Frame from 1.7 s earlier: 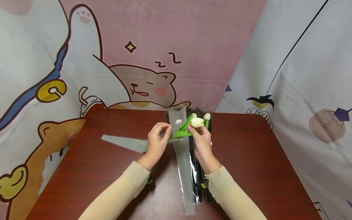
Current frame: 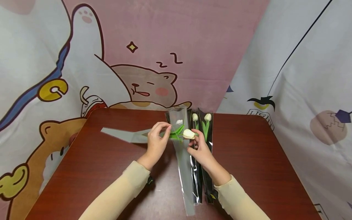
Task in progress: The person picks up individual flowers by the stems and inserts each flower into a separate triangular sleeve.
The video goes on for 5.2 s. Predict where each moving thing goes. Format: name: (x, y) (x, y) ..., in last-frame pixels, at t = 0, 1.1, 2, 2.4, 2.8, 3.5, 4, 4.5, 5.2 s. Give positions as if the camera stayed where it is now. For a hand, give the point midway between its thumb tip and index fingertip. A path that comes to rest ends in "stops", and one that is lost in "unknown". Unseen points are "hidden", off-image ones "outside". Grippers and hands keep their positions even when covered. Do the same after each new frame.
white tulip with green leaves: (174, 133) (172, 133) (172, 132) (166, 134) (166, 134) (167, 134) (167, 134) (173, 131) (184, 120)
gray translucent triangular sleeve: (147, 137) (147, 135) (148, 135) (148, 134) (148, 134) (150, 135) (149, 134) (157, 138) (171, 131)
left hand: (172, 127) (174, 127) (175, 127) (177, 127) (176, 127) (181, 134) (179, 132) (157, 124) (167, 126)
right hand: (192, 139) (191, 140) (190, 138) (183, 139) (188, 143) (181, 143) (183, 145) (192, 137) (195, 121)

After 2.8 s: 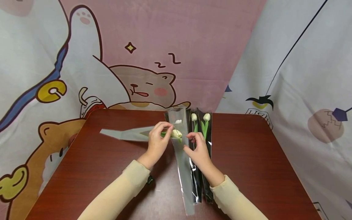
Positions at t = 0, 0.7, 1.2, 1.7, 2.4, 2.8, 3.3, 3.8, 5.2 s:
white tulip with green leaves: (164, 134) (166, 134) (166, 134) (172, 131) (183, 120) (175, 105) (164, 116) (165, 127) hidden
gray translucent triangular sleeve: (147, 134) (149, 135) (148, 135) (156, 138) (169, 131) (171, 128) (168, 143) (169, 155) hidden
left hand: (175, 127) (180, 134) (178, 132) (156, 124) (166, 126) (166, 123) (160, 132) (160, 140) unknown
right hand: (186, 143) (180, 143) (182, 145) (191, 136) (194, 120) (178, 132) (175, 136) (174, 144) unknown

